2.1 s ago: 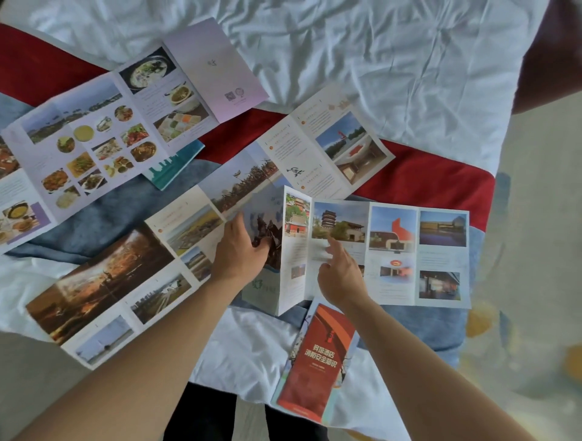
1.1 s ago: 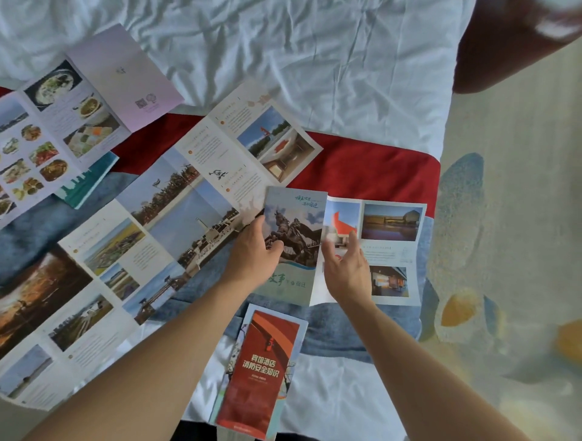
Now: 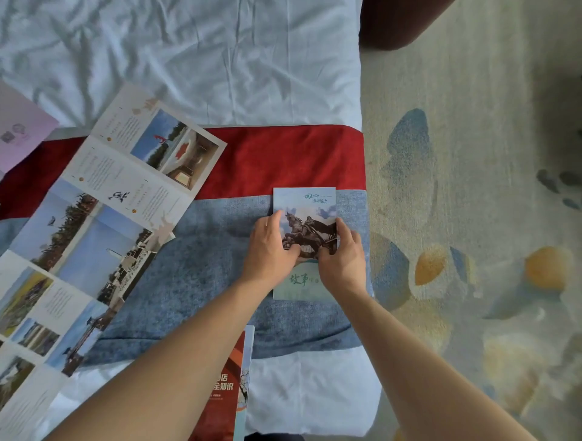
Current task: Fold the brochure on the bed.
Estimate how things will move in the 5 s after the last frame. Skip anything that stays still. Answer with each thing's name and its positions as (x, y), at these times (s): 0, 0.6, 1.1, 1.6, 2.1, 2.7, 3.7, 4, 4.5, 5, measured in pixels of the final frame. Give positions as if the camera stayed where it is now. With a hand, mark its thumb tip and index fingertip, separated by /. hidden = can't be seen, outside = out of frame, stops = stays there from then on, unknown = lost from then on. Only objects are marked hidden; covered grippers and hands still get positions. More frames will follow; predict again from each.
blue-green brochure with horse statue cover: (305, 243) (277, 271) (233, 342) (234, 354) (235, 359) (237, 356) (257, 359) stops
peach brochure with monument photos: (68, 264) (68, 264) (68, 264) (68, 264) (68, 264) (68, 264) (68, 264) (68, 264) (65, 286) (43, 289)
left hand: (295, 246)/(280, 210) (245, 299)/(247, 269) (183, 398)/(188, 362) (196, 412)/(195, 376) (201, 413)/(212, 369) (201, 394)/(212, 356) (100, 345)/(86, 322) (33, 361)/(19, 343) outside outside
right hand: (325, 247)/(339, 217) (281, 308)/(283, 274) (215, 409)/(219, 369) (217, 417)/(223, 378) (215, 404)/(226, 364) (219, 386)/(228, 346) (134, 336)/(126, 306) (67, 357)/(59, 327) (8, 394)/outside outside

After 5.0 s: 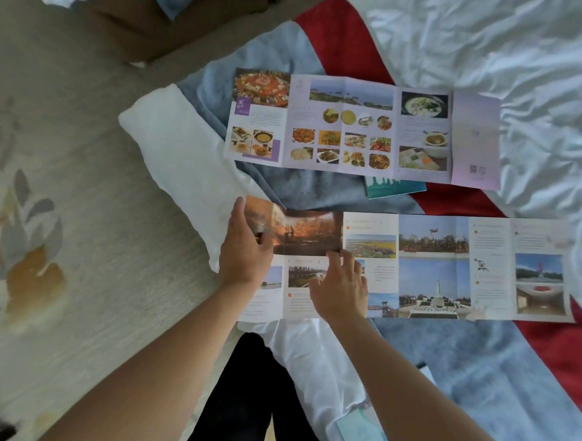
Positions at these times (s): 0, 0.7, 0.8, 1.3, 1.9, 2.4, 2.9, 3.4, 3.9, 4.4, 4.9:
peach brochure with monument photos: (400, 266) (424, 268) (425, 268) (443, 268) (475, 272) (472, 271) (475, 271) (468, 275) (471, 284) (468, 306) (460, 341)
left hand: (271, 229)/(244, 198) (305, 240)/(300, 228) (298, 239)/(297, 226) (342, 222)/(345, 217) (427, 249)/(416, 241) (416, 234)/(411, 227) (431, 234)/(433, 222) (468, 260)/(474, 218) (473, 284)/(478, 253) (479, 295)/(482, 276) (460, 332)/(460, 317)
right hand: (320, 280)/(329, 256) (369, 259)/(374, 254) (370, 256)/(375, 254) (428, 252)/(413, 251) (471, 283)/(485, 273) (461, 283)/(491, 276) (481, 279)/(499, 278) (499, 294)/(509, 274) (491, 300)/(519, 289) (492, 321)/(507, 299) (498, 371)/(514, 339)

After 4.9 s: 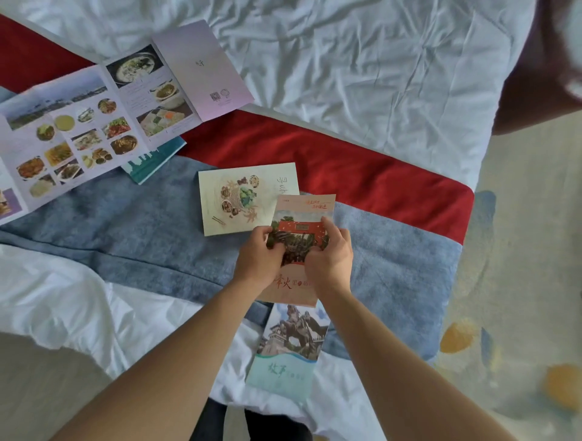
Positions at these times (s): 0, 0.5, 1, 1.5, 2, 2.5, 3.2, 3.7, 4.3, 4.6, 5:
peach brochure with monument photos: (298, 248) (302, 299) (296, 334) (295, 329) (295, 328) (294, 328) (291, 343) stops
cream illustrated booklet: (248, 198) (248, 198) (248, 198) (248, 198) (248, 198) (248, 198) (248, 198) (250, 190) (250, 194) (249, 203) (261, 229)
pale blue and teal brochure sleeve: (155, 160) (155, 160) (155, 160) (155, 160) (155, 160) (155, 160) (155, 160) (155, 160) (165, 150) (156, 153) (165, 184)
left hand: (279, 244)/(275, 230) (280, 301)/(284, 279) (271, 346)/(281, 318) (272, 347)/(278, 314) (277, 340)/(295, 315) (278, 339)/(297, 311) (237, 259)/(239, 236) (189, 179)/(191, 157) (147, 170)/(151, 156) (156, 179)/(161, 170) (170, 238)/(184, 232)
right hand: (322, 253)/(324, 217) (324, 309)/(322, 286) (297, 358)/(308, 328) (296, 355)/(309, 324) (304, 344)/(312, 315) (311, 323)/(314, 303) (262, 251)/(270, 236) (256, 210)/(278, 219) (262, 218)/(277, 215) (261, 226)/(276, 223) (282, 252)/(294, 243)

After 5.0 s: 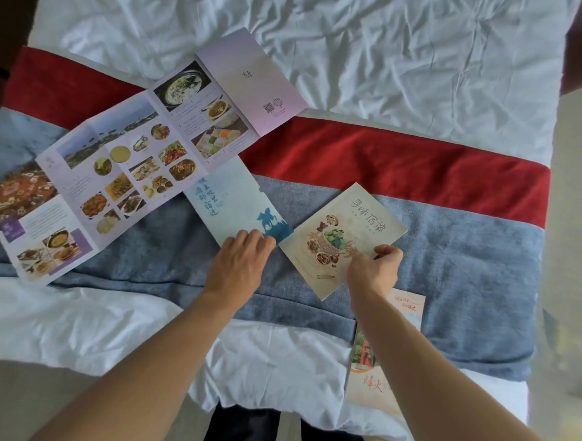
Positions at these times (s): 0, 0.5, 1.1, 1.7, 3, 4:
cream illustrated booklet: (342, 240) (348, 250) (387, 248) (371, 257) (358, 261) (351, 258)
pale blue and teal brochure sleeve: (236, 205) (244, 226) (272, 228) (281, 224) (277, 228) (287, 230)
left hand: (249, 261)/(263, 253) (305, 266)/(255, 237) (301, 271)/(267, 231) (311, 269)/(279, 231) (297, 270)/(273, 235) (305, 274)/(283, 235)
right hand: (366, 261)/(377, 250) (368, 276)/(378, 262) (418, 277)/(422, 262) (406, 284)/(404, 267) (391, 290)/(384, 273) (385, 278)/(382, 253)

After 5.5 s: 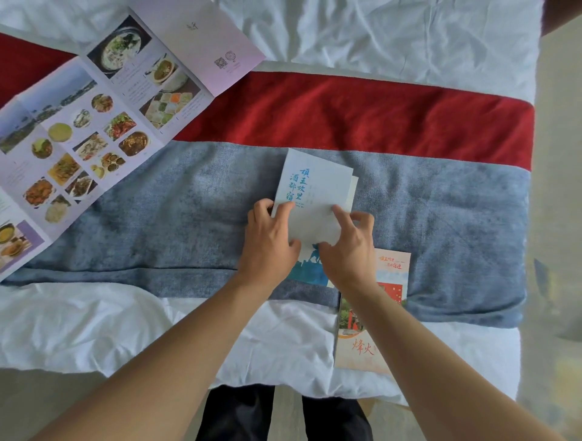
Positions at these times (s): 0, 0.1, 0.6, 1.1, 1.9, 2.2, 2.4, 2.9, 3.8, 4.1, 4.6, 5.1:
purple food brochure with crab cover: (96, 127) (96, 127) (96, 127) (96, 127) (96, 127) (96, 127) (96, 127) (96, 127) (72, 126) (71, 126) (66, 97) (114, 99)
cream illustrated booklet: (351, 195) (358, 197) (416, 260) (413, 282) hidden hidden hidden hidden hidden hidden hidden hidden
pale blue and teal brochure sleeve: (312, 216) (319, 219) (364, 276) (363, 298) (361, 300) (359, 295) (371, 283) stops
left hand: (289, 243)/(288, 208) (296, 247)/(296, 213) (355, 314)/(350, 280) (358, 339)/(352, 303) (352, 328)/(365, 291) (353, 323)/(364, 288) (356, 325)/(363, 284) (229, 247)/(225, 208) (31, 239)/outside outside outside (25, 170)/(15, 170)
right hand: (328, 245)/(334, 206) (336, 250)/(342, 213) (393, 314)/(396, 277) (393, 335)/(394, 300) (378, 307)/(384, 268) (379, 299)/(381, 265) (383, 296)/(379, 262) (245, 243)/(238, 205) (73, 226)/(49, 199) (78, 225)/(46, 197) (81, 191)/(59, 156) (145, 147)/(136, 102)

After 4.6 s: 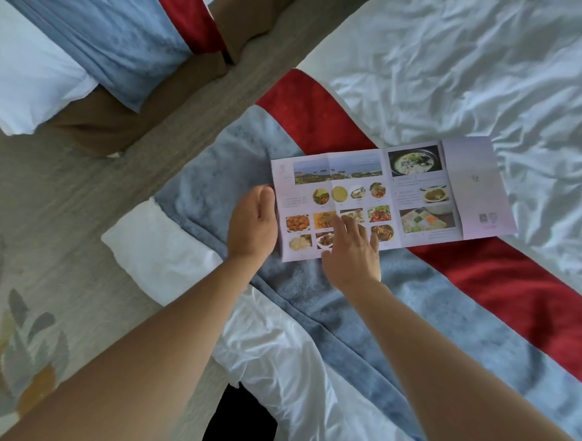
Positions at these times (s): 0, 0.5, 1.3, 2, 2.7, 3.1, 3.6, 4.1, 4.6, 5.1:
purple food brochure with crab cover: (387, 198) (398, 194) (446, 194) (475, 187) (468, 191) (465, 191) (474, 231) (473, 254) (460, 306) outside
left hand: (266, 190)/(275, 204) (304, 208)/(290, 198) (390, 205)/(374, 188) (420, 196)/(407, 173) (399, 196)/(409, 168) (403, 189)/(416, 162) (428, 227)/(426, 194) (423, 259)/(432, 233) (408, 304)/(425, 276) (409, 415)/(424, 395)
right hand: (333, 250)/(335, 217) (390, 245)/(406, 211) (422, 257)/(446, 219) (498, 217)/(504, 207) (465, 201)/(488, 197) (489, 196)/(492, 195) (484, 223)/(476, 227) (450, 274)/(466, 248) (439, 319)/(451, 289) (443, 440)/(459, 406)

